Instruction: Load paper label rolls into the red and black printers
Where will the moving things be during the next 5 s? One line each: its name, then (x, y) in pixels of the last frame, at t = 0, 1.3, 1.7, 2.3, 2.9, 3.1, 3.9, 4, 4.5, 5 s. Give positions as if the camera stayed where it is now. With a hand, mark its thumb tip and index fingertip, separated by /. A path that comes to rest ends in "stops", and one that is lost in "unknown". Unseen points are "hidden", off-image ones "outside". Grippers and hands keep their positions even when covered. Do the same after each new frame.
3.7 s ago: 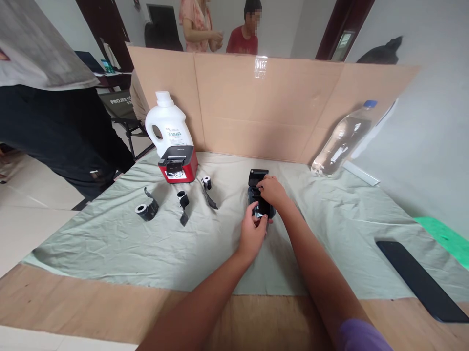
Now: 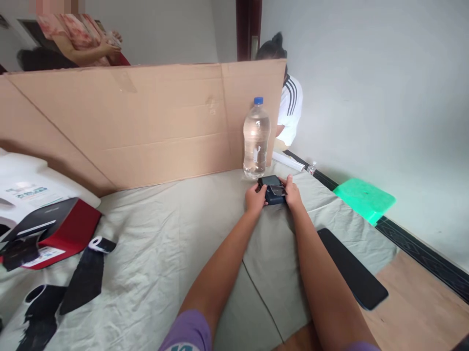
red label printer with black lid: (50, 234) (34, 235) (73, 217) (173, 235) (173, 236) (174, 236) (174, 234) (173, 236) stops
left hand: (267, 185)/(264, 183) outside/(6, 234) outside/(8, 218) (138, 257)/(143, 230) (148, 266)/(153, 252) (153, 268)/(158, 250) (141, 265)/(152, 252) (134, 255)/(146, 259) (131, 253)/(142, 261) (128, 260)/(144, 257)
right hand: (289, 174)/(275, 180) (33, 250)/(41, 232) (78, 243)/(83, 198) (181, 254)/(181, 223) (180, 259)/(190, 218) (182, 258)/(191, 217) (182, 258)/(185, 224) (184, 257)/(185, 224) (184, 258)/(186, 221) (181, 259)/(189, 227)

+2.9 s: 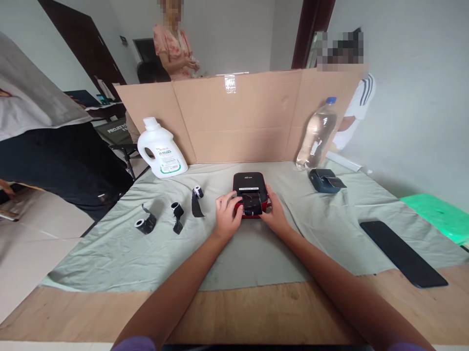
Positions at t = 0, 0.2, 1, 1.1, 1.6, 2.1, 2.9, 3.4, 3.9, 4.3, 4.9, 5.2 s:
black label roll with glossy tail: hidden hidden hidden hidden hidden hidden (252, 196) (242, 184) (160, 190) (154, 212) (161, 218) (161, 218)
left hand: (240, 205)/(242, 199) (242, 208)/(245, 198) (237, 203)/(241, 199) (233, 196)/(238, 202) stops
right hand: (256, 209)/(265, 184) (257, 209)/(266, 184) (257, 209)/(261, 187) (258, 209)/(261, 187) (257, 210)/(262, 186) (258, 209)/(264, 190) (254, 189)/(249, 191) (246, 182)/(248, 181) (155, 192)/(166, 190) (150, 215)/(161, 210) (190, 184)/(196, 181) (197, 194)/(199, 189)

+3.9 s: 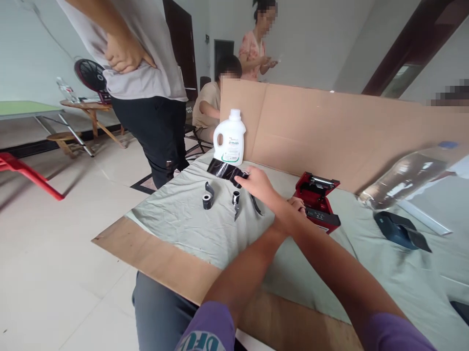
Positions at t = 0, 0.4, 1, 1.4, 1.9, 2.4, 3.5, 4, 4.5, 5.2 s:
black label roll with short scuffed tail: (236, 198) (236, 198) (236, 198) (236, 198) (235, 199) (273, 192) (321, 212) (321, 206) stops
black label roll with glossy tail: (237, 176) (218, 193) (222, 201) stops
right hand: (236, 178)/(243, 179) (217, 195)/(224, 194) (254, 180)/(256, 179) (253, 191)/(254, 187) (234, 197)/(233, 197) (282, 188)/(281, 184) (341, 183)/(335, 180) (334, 211)/(333, 199) (334, 209)/(322, 201) (333, 213)/(324, 201)

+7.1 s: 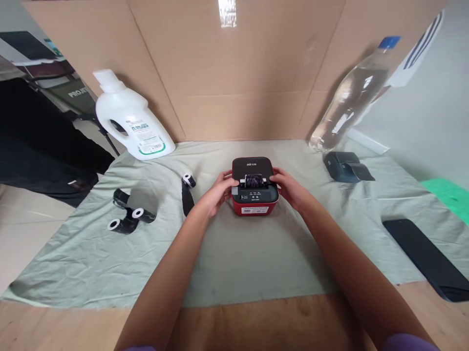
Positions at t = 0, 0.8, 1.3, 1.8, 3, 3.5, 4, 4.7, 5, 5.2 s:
small black label printer: (344, 167) (344, 167) (344, 167) (344, 167) hidden (253, 177) (248, 182) (250, 186) stops
red label printer with black lid: (254, 186) (254, 188) (190, 158) (150, 163) stops
black label roll with long tail: (188, 181) (188, 181) (188, 181) (188, 181) (188, 181) (188, 181) (188, 181) (190, 184) (181, 190) (176, 194)
left hand: (239, 180)/(237, 171) (239, 186)/(240, 177) (157, 157)/(164, 148) (128, 163)/(136, 157) (265, 262)/(277, 240) (267, 264)/(276, 239) (265, 262)/(272, 242) (189, 178)/(188, 173) unknown
right hand: (270, 176)/(266, 169) (267, 196)/(266, 178) (194, 181)/(194, 149) (146, 180)/(150, 161) unknown

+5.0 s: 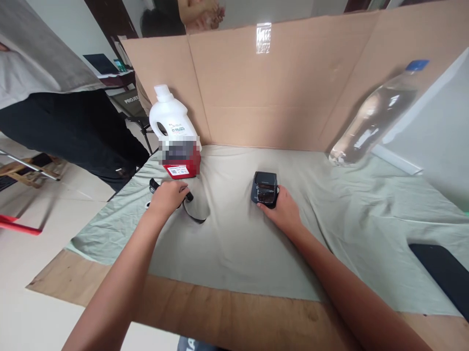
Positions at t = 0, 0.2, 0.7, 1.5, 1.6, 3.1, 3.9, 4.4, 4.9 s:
small black label printer: (265, 189) (266, 190) (266, 189) (265, 189) (264, 189) (262, 182) (261, 182) (260, 186) (260, 179)
black label roll with long tail: (205, 185) (199, 188) (185, 196) stops
black label roll with white core: hidden hidden hidden hidden hidden (267, 176) (269, 178) (269, 165) (202, 170)
right hand: (261, 203)/(274, 189) (261, 203)/(274, 189) (262, 204)/(276, 182) (266, 204)/(275, 184) (268, 204)/(275, 183) (269, 172)/(265, 172) (271, 182)/(270, 178) (269, 169)/(268, 166) (196, 171)/(201, 171)

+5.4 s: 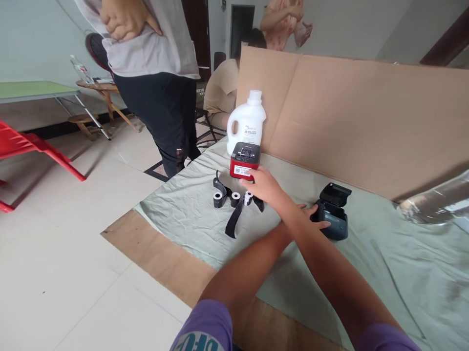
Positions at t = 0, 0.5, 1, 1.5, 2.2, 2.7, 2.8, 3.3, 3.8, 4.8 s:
black label roll with glossy tail: (235, 199) (248, 178) (334, 209) (332, 209) (330, 210) (332, 212) (336, 214) (334, 220) hidden hidden
left hand: (331, 225)/(315, 206) (330, 226)/(315, 207) (319, 223)/(323, 213) (324, 230)/(332, 213) (321, 228)/(333, 219) (323, 226)/(335, 227) (323, 226)/(334, 230) (322, 232)/(333, 236) (321, 232)/(334, 238) (319, 221)/(321, 207)
right hand: (240, 180)/(245, 178) (246, 186)/(243, 178) (337, 209)/(328, 202) (334, 207)/(325, 201) (332, 208)/(324, 204) (334, 206)/(343, 198) (339, 202)/(345, 194) (339, 209)/(334, 199) (333, 212)/(330, 201) (334, 214)/(331, 204)

